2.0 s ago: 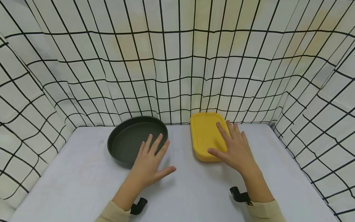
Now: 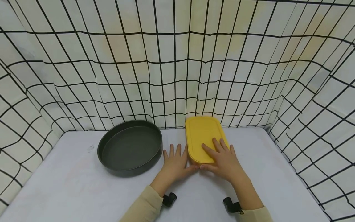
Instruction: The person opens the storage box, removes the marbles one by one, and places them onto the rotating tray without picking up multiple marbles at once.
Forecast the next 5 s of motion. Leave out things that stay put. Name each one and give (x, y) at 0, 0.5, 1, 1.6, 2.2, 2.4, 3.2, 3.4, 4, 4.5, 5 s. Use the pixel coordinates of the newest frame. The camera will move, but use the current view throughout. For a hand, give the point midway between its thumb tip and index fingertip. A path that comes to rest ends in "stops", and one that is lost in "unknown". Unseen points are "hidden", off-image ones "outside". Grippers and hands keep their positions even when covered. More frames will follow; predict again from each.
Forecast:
yellow storage box lid: (206, 139) (206, 139) (207, 138) (207, 138) (208, 136) (208, 134) (210, 130) (211, 129) (213, 124) (222, 118) (242, 115)
right hand: (195, 155) (195, 155) (197, 154) (196, 154) (197, 151) (198, 148) (207, 142) (209, 139) (219, 134) (230, 131) (248, 127)

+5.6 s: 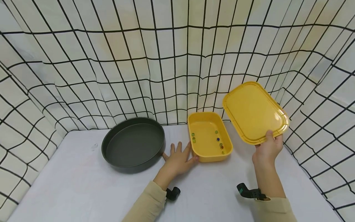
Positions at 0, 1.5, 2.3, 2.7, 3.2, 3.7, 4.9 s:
yellow storage box lid: (255, 113) (254, 133) (252, 135) (251, 135) (249, 140) stops
right hand: (265, 125) (265, 140) (259, 139) (252, 137) (243, 147) (241, 148) (214, 144)

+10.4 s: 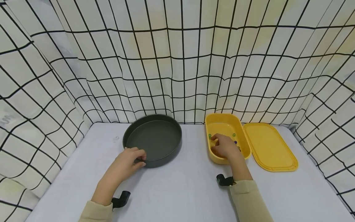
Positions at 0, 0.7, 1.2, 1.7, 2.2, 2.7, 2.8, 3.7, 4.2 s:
green glass marble: (212, 140) hidden hidden (206, 130) hidden hidden hidden hidden hidden
right hand: (204, 144) (204, 141) (204, 130) (201, 128) (192, 129) (181, 135) (179, 136) (159, 139) (150, 140)

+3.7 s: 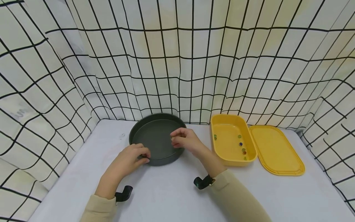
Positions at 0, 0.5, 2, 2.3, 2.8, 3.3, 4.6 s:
right hand: (165, 137) (156, 138) (155, 148) (154, 149) (154, 144) (178, 131) (209, 135)

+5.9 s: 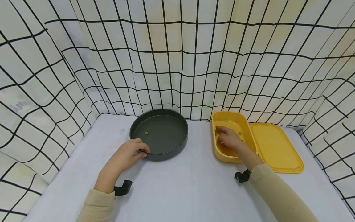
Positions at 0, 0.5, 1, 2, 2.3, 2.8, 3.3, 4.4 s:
right hand: (210, 133) (208, 136) (208, 138) (210, 126) (207, 123) (199, 124) (187, 128) (169, 134)

